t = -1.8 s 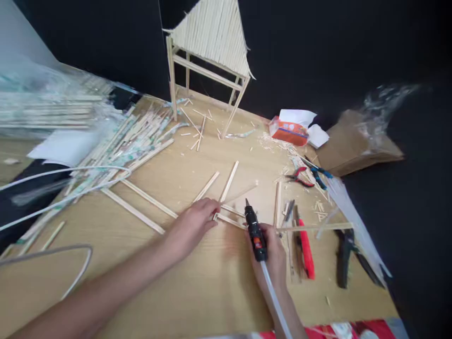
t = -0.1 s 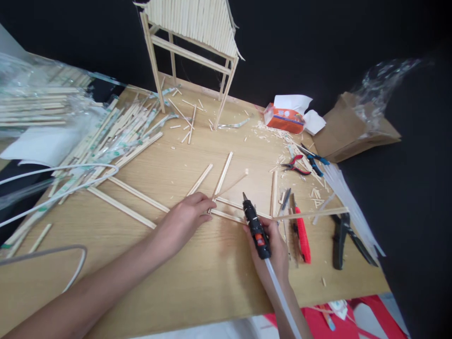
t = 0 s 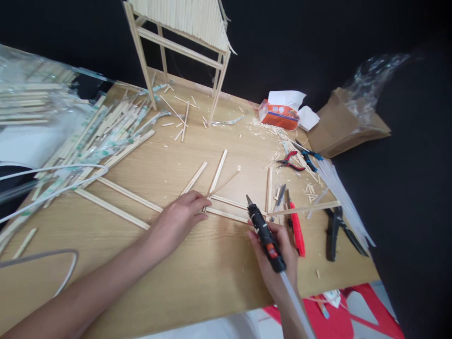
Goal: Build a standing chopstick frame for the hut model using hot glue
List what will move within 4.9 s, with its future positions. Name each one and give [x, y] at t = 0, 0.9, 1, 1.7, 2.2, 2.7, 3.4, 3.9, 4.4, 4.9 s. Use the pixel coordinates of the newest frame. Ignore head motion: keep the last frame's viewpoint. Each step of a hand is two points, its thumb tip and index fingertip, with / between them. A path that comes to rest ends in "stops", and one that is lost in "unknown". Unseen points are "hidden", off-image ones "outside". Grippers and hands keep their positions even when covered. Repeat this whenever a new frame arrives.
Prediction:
black hot glue gun: [266, 236] [279, 234] [279, 236] [278, 234] [285, 242] [316, 270] [299, 257] [300, 254] [302, 249] [301, 247]
left hand: [207, 213]/[211, 207] [210, 210]/[210, 209] [210, 209]/[211, 208] [208, 209]/[209, 210] [208, 211]/[209, 207] [233, 243]/[247, 235] [255, 248]/[263, 228] stops
right hand: [254, 233]/[261, 230] [280, 242]/[275, 231] [280, 243]/[274, 230] [277, 240]/[273, 230] [277, 240]/[277, 231] [298, 264]/[291, 260] [290, 256]/[286, 256] [291, 252]/[286, 254] [294, 248]/[285, 247] [294, 246]/[288, 249]

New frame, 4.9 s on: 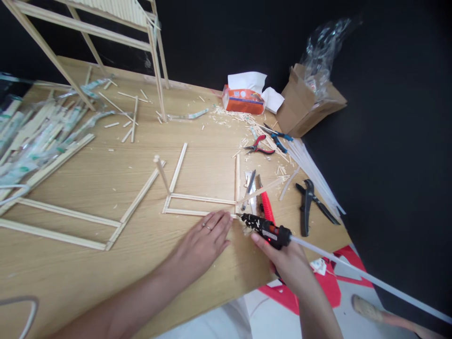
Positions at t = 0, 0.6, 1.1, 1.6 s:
black hot glue gun: [266, 231] [267, 226] [263, 237] [153, 261]
left hand: [227, 240]/[232, 219] [227, 241]/[232, 220] [211, 251]/[217, 228] [98, 291]/[108, 267]
right hand: [257, 232]/[256, 236] [257, 229]/[259, 241] [240, 241]/[245, 250] [133, 274]/[151, 274]

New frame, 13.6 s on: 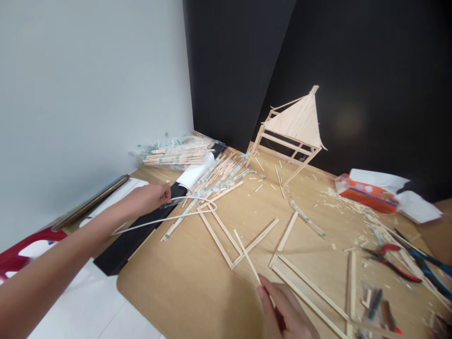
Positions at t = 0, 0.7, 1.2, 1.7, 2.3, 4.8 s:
white power cable: [173, 199] [121, 177] [124, 168] stops
wooden chopstick: hidden hidden [230, 241] [213, 223] [216, 222] hidden
left hand: [170, 199]/[165, 200] [135, 160]/[138, 160] [163, 178]/[166, 174] [200, 202]/[205, 202] [208, 207]/[209, 213] [197, 144]/[198, 141]

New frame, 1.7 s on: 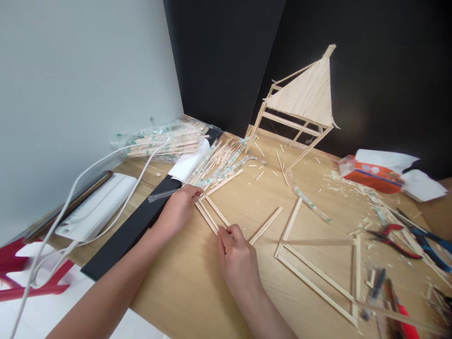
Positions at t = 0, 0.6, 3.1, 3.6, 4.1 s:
wooden chopstick: [213, 217] [216, 216] hidden [216, 157] hidden
left hand: [197, 195]/[203, 194] [207, 201]/[207, 206] [187, 130]/[189, 125] [183, 211]/[181, 213] unknown

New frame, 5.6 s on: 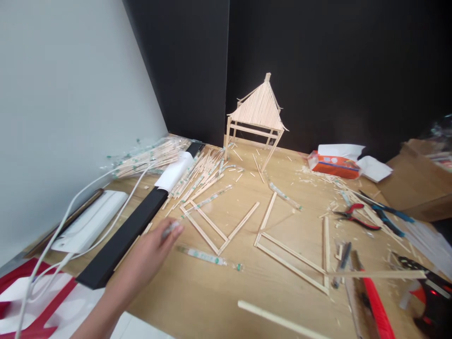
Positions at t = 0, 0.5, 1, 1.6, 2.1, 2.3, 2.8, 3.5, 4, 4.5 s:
wooden chopstick: hidden hidden hidden [223, 263] [194, 253] [184, 246] [184, 245] [198, 219] stops
wooden chopstick: hidden hidden hidden [226, 266] [232, 214] [228, 199] [230, 198] stops
clear chopstick wrapper with green print: [198, 207] [142, 155] [169, 175] [207, 202] [207, 202] [207, 202] [193, 146] hidden hidden hidden
left hand: [184, 232]/[181, 239] [148, 164]/[143, 164] [134, 131]/[134, 136] [236, 256]/[238, 266] [202, 232]/[199, 232] [185, 224]/[180, 221] [182, 227]/[177, 226] [183, 210]/[183, 209] [182, 205]/[187, 203] [183, 205]/[187, 203]

